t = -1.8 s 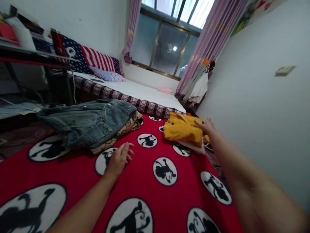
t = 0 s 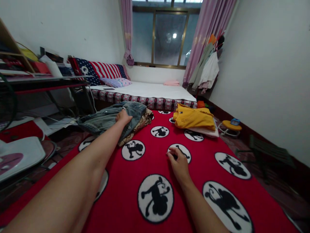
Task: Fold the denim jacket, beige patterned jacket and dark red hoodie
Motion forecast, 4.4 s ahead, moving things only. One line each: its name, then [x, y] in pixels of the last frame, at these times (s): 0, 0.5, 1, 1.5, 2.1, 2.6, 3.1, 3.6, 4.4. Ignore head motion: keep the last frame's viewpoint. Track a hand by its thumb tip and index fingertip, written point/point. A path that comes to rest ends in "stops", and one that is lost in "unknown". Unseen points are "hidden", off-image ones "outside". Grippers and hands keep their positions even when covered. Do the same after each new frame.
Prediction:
blue denim jacket: [114, 119] [88, 99] [86, 225] [114, 193] [148, 208] [148, 211] [151, 187] [155, 184] [155, 184]
beige patterned jacket: [139, 124] [139, 124] [139, 124] [139, 124] [139, 124] [139, 124] [122, 120] [124, 119] [123, 117]
left hand: [133, 118]/[127, 113] [77, 61]/[95, 59] [101, 215]/[111, 197] [147, 175]/[142, 165] [133, 154]/[128, 159] [145, 164]/[148, 162] [133, 135]/[139, 122] [135, 124]/[142, 119] [140, 129]/[140, 122]
right hand: [169, 153]/[168, 149] [176, 149]/[175, 147] [182, 151]/[176, 149] [182, 144]/[174, 144] [238, 180]/[237, 177] [191, 171]/[189, 161] [162, 161]/[163, 152] stops

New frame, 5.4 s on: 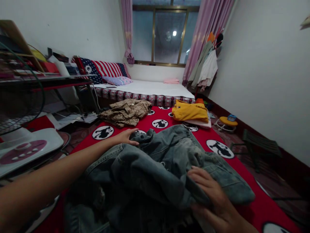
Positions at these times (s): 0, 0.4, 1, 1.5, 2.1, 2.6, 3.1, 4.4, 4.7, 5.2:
blue denim jacket: [153, 175] [150, 179] [156, 131] [161, 144] [156, 150] [153, 153] [151, 166] [147, 148] [147, 153] [151, 152]
left hand: [138, 144]/[140, 130] [138, 161]/[141, 144] [140, 102]/[143, 90] [139, 145]/[140, 140] [118, 161]/[118, 150] [130, 149]/[123, 140] [136, 164]/[137, 146] [140, 110]/[141, 96] [134, 153]/[141, 147] [140, 151]/[151, 137]
right hand: [190, 202]/[185, 198] [182, 200]/[171, 171] [189, 151]/[184, 138] [179, 165]/[175, 141] [177, 135]/[177, 121] [167, 135]/[170, 141] [146, 121]/[151, 114] unknown

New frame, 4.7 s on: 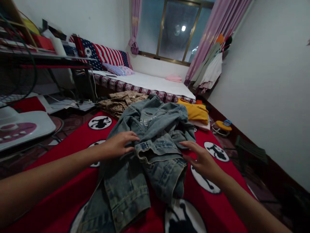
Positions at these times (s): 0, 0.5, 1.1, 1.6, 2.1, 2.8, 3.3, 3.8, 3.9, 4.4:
blue denim jacket: [145, 149] [149, 148] [156, 153] [155, 153] [153, 159] [159, 159] [160, 159] [158, 153] stops
left hand: [133, 147]/[141, 142] [139, 146]/[152, 133] [126, 156]/[132, 138] [119, 132]/[131, 122] [122, 135]/[126, 128] [119, 130]/[124, 132] [145, 132]/[144, 134] [161, 141]/[159, 132] stops
right hand: [184, 154]/[180, 143] [192, 145]/[187, 139] [211, 187]/[215, 201] [157, 180]/[149, 164] [167, 159]/[164, 151] [228, 148]/[223, 142] [218, 155]/[217, 157] [193, 130]/[193, 126] [185, 126]/[186, 122] [210, 112]/[215, 107]

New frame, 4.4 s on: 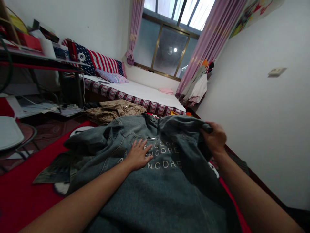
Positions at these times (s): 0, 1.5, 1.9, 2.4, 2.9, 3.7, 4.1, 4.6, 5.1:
blue denim jacket: [148, 172] [143, 170] [140, 170] [144, 168] stops
left hand: [153, 157]/[152, 146] [135, 124]/[134, 118] [128, 124]/[125, 118] [127, 120]/[126, 119] [123, 118]/[124, 117] [142, 137]/[139, 130] [142, 136]/[138, 131] [139, 150]/[137, 142] [140, 151]/[138, 143]
right hand: [201, 128]/[204, 124] [172, 145]/[175, 142] [174, 145]/[178, 139] [168, 126]/[170, 119] [176, 123]/[178, 121] [154, 134]/[155, 130] [155, 137]/[160, 134] [161, 154]/[163, 147] [170, 155]/[170, 147]

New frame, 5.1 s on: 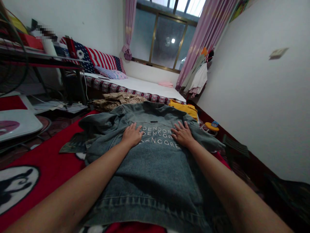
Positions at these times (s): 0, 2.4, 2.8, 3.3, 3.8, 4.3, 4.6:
blue denim jacket: [150, 155] [154, 132] [154, 133] [153, 131] [153, 135] [148, 149] [150, 152]
left hand: [143, 132]/[141, 126] [131, 104]/[126, 106] [151, 139]/[157, 134] [161, 151]/[167, 135] [160, 152]/[159, 136] outside [147, 173]/[148, 158]
right hand: [170, 135]/[170, 130] [202, 127]/[202, 124] [190, 158]/[176, 140] [187, 151]/[186, 150] [186, 173]/[176, 170] [194, 156]/[193, 159] [187, 156]/[188, 137]

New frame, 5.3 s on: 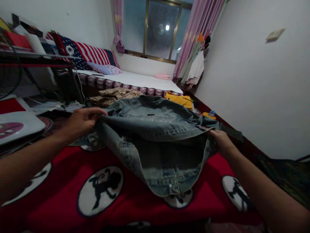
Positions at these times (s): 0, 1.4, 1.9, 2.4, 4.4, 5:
blue denim jacket: [155, 136] [149, 140] [154, 142] [153, 153] hidden [153, 148]
left hand: [102, 118]/[107, 116] [118, 158]/[117, 154] [86, 157]/[90, 166] unknown
right hand: [204, 131]/[203, 133] [194, 163]/[186, 159] [232, 158]/[227, 153] [228, 188]/[219, 180] [152, 129]/[149, 130] [152, 130]/[150, 125]

